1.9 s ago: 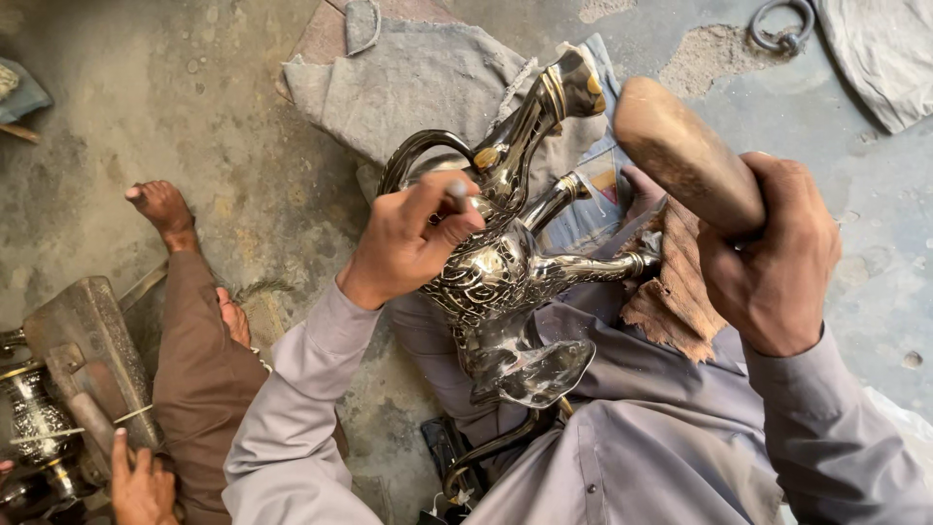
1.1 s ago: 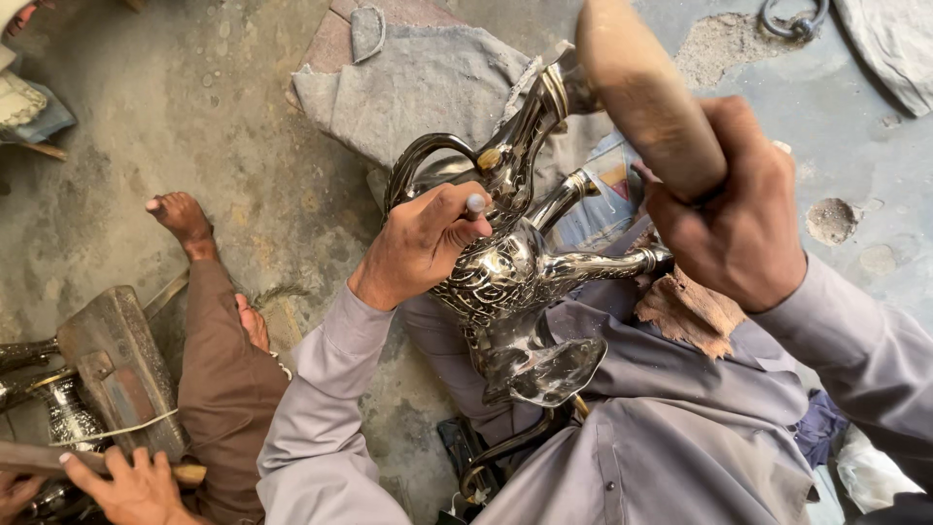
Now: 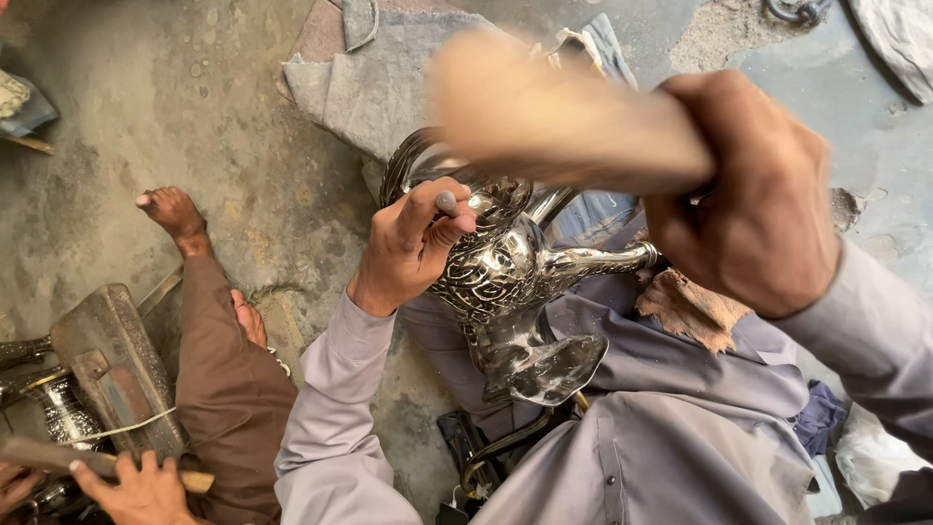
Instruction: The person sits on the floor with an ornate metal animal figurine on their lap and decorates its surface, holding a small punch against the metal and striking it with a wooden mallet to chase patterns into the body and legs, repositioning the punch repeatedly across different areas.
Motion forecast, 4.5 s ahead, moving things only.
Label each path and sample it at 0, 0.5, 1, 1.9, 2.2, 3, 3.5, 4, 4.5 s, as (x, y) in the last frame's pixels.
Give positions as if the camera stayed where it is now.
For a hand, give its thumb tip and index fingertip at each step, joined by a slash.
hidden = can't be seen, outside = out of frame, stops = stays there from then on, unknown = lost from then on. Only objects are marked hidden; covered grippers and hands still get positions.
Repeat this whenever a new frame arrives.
wooden mallet stick: (612, 134) (647, 168) (652, 183) (761, 225) (777, 225) (799, 212) (797, 211) (794, 216) (752, 208)
small metal punch: (448, 206) (403, 239) (354, 276) (497, 416) (542, 448) (463, 396) (436, 306) (448, 269) (553, 191)
left hand: (471, 220)/(460, 194) (461, 217)/(449, 189) (374, 281)/(366, 253) (505, 427)/(496, 432) (545, 456)/(537, 455) (462, 391)/(459, 380) (463, 304)/(427, 290) (478, 266)/(437, 243) (563, 209)/(558, 170)
right hand: (658, 125)/(655, 120) (654, 165)/(638, 131) (693, 208)/(695, 154) (710, 249)/(716, 247) (727, 254)/(731, 244) (752, 251)/(752, 234) (751, 252)/(750, 234) (747, 257)/(748, 240) (713, 280)/(746, 229)

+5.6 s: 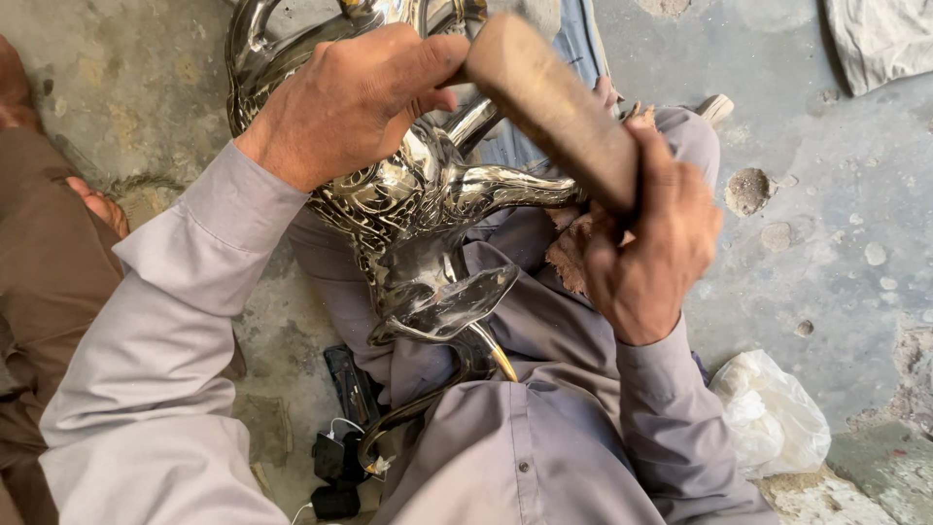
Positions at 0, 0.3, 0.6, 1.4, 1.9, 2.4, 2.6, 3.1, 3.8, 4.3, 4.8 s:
wooden mallet stick: (576, 131) (596, 129) (668, 133) (762, 154) (688, 146) (671, 151) (688, 158) (822, 173) (762, 138) (769, 149) (770, 143)
small metal punch: (455, 76) (459, 75) (459, 82) (494, 93) (508, 98) (533, 102) (543, 104) (569, 109) (600, 98) (558, 97) (505, 97)
left hand: (447, 95)/(452, 61) (445, 97)/(454, 58) (445, 100)/(455, 64) (482, 109)/(497, 78) (486, 115)/(507, 91) (521, 120)/(541, 87) (529, 116)/(550, 82) (556, 115)/(585, 85) (583, 116)/(619, 76) (602, 107)/(618, 77) (551, 100)/(524, 60)
right hand: (604, 216)/(639, 138) (606, 201)/(661, 129) (621, 203)/(693, 148) (644, 205)/(739, 140) (663, 203)/(768, 132) (686, 218)/(746, 146) (705, 217)/(762, 140) (740, 214)/(807, 165) (764, 198)/(857, 137) (776, 211)/(854, 141) (719, 218)/(767, 179)

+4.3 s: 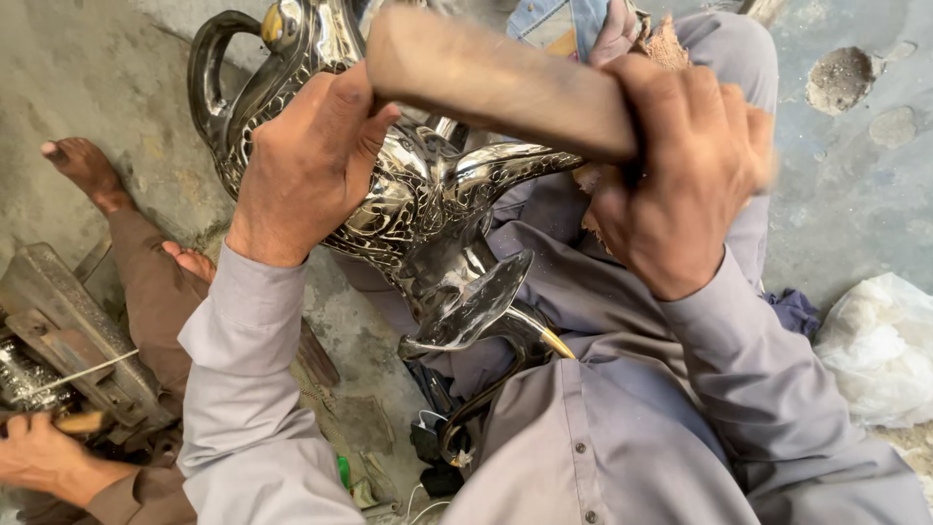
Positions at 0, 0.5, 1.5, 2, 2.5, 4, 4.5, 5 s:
wooden mallet stick: (554, 102) (599, 79) (347, 67) (344, 73) (342, 86) (292, 86) (315, 25) (335, 16)
small metal punch: (316, 126) (249, 150) (304, 173) (311, 191) (309, 192) (273, 173) (204, 164) (209, 157)
left hand: (390, 109)/(375, 83) (298, 136)/(252, 113) (325, 141)/(296, 126) (326, 147)/(294, 121) (320, 158)/(295, 134) (301, 135)/(262, 113) (231, 155)/(179, 130) (255, 143)/(211, 121)
right hand: (599, 160)/(623, 73) (572, 172)/(613, 117) (453, 49)/(404, 0) (389, 34)/(350, 5) (411, 51)/(383, 27) (425, 59)/(374, 7) (372, 86)/outside (397, 6)/outside

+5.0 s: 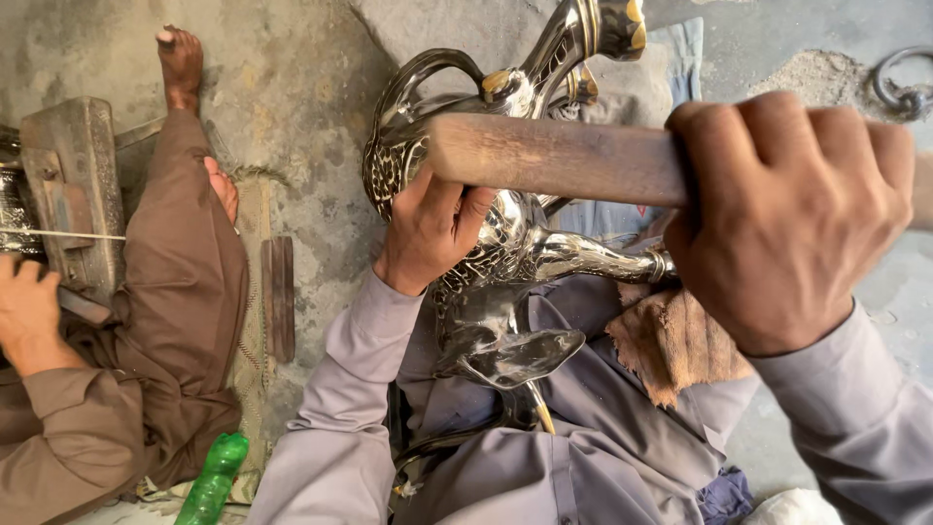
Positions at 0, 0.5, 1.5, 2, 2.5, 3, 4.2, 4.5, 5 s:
wooden mallet stick: (663, 166) (619, 122) (674, 191) (715, 208) (708, 219) (662, 218) (755, 246) (652, 222) (677, 215)
small metal punch: (463, 180) (465, 176) (504, 167) (526, 162) (563, 178) (555, 175) (550, 172) (537, 172) (545, 171)
left hand: (492, 185)/(479, 158) (491, 175)/(473, 158) (484, 180)/(475, 155) (528, 187)/(545, 142) (542, 195)/(572, 160) (541, 196)/(564, 158) (539, 194)/(548, 158) (534, 192)/(546, 157) (528, 193)/(556, 154)
right hand: (708, 183)/(697, 145) (694, 169)/(691, 124) (729, 209)/(704, 146) (663, 278)/(704, 240) (666, 306)/(734, 246) (671, 298)/(722, 229) (667, 283)/(713, 233) (673, 279)/(714, 223) (674, 266)/(710, 215)

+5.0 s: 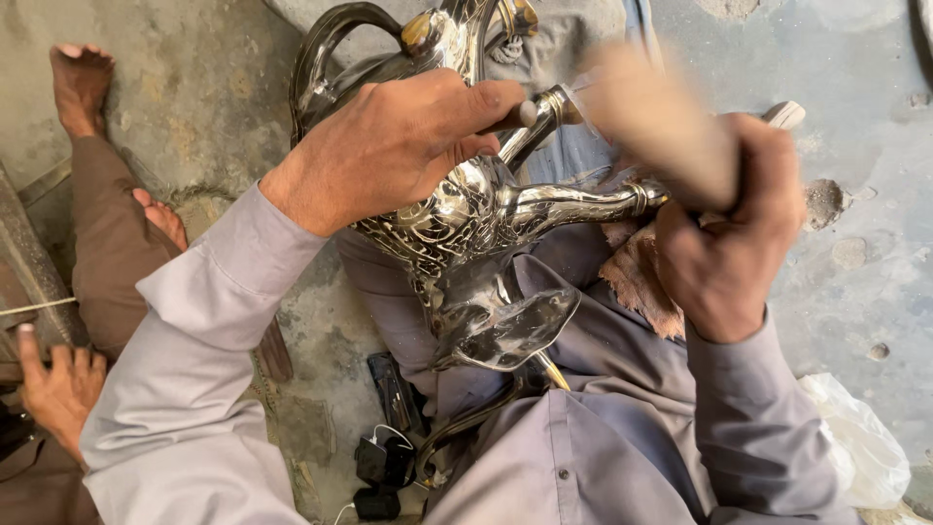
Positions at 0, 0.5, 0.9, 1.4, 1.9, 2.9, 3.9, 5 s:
wooden mallet stick: (671, 134) (787, 126) (745, 126) (642, 130) (666, 127) (731, 139) (647, 160) (616, 125)
small metal punch: (509, 117) (507, 119) (504, 121) (500, 119) (498, 127) (499, 130) (485, 139) (381, 129)
left hand: (495, 148)/(519, 93) (501, 147)/(515, 98) (497, 150)/(510, 100) (491, 149)/(501, 101) (494, 152)/(500, 110) (490, 155)/(503, 116) (479, 160)/(494, 125) (429, 142)/(414, 112)
right hand: (676, 194)/(711, 125) (685, 200)/(724, 138) (696, 181)/(729, 124) (674, 186)/(717, 121) (674, 175)/(698, 114) (670, 190)/(734, 112) (657, 193)/(667, 142) (677, 200)/(668, 138)

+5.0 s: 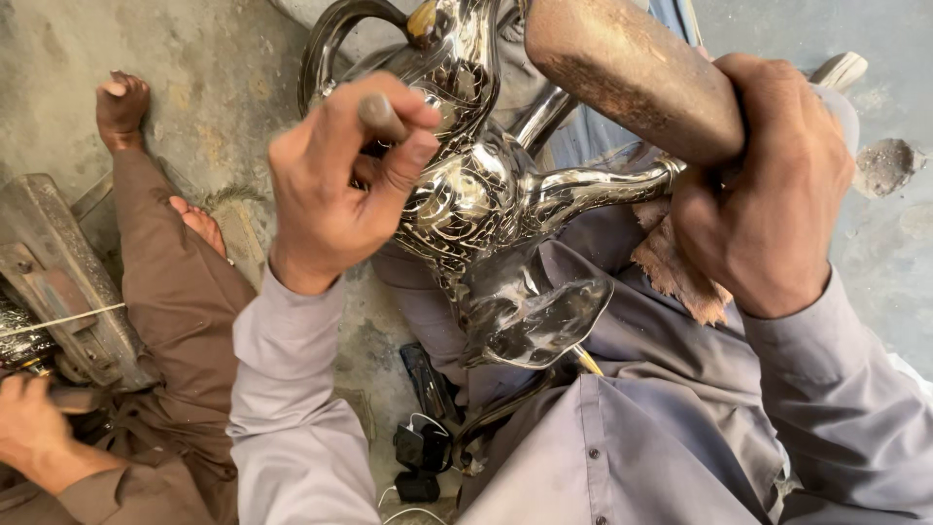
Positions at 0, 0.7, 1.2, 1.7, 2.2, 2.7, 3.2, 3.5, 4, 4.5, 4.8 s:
wooden mallet stick: (656, 90) (636, 64) (780, 62) (770, 64) (617, 77) (633, 107) (777, 113) (808, 164) (797, 247) (770, 273) (769, 269)
small metal punch: (386, 122) (423, 145) (426, 137) (425, 138) (423, 148) (322, 208) (245, 254) (322, 310) (325, 379) (335, 392) (319, 382)
left hand: (441, 132)/(421, 99) (459, 144)/(433, 126) (459, 143)/(435, 119) (458, 141)/(437, 108) (458, 152)/(411, 97) (452, 147)/(434, 110) (266, 248)/(242, 234) (328, 305)/(322, 293) (332, 378)/(326, 357) (342, 395)/(336, 370) (326, 384)/(320, 358)
right hand: (733, 173)/(721, 100) (778, 123)/(735, 49) (772, 121)/(764, 21) (699, 134)/(708, 40) (745, 114)/(747, 2) (764, 149)/(721, 79) (727, 191)/(768, 171) (745, 204)/(754, 202) (729, 259)/(739, 254) (701, 277)/(713, 272) (701, 273)/(709, 264)

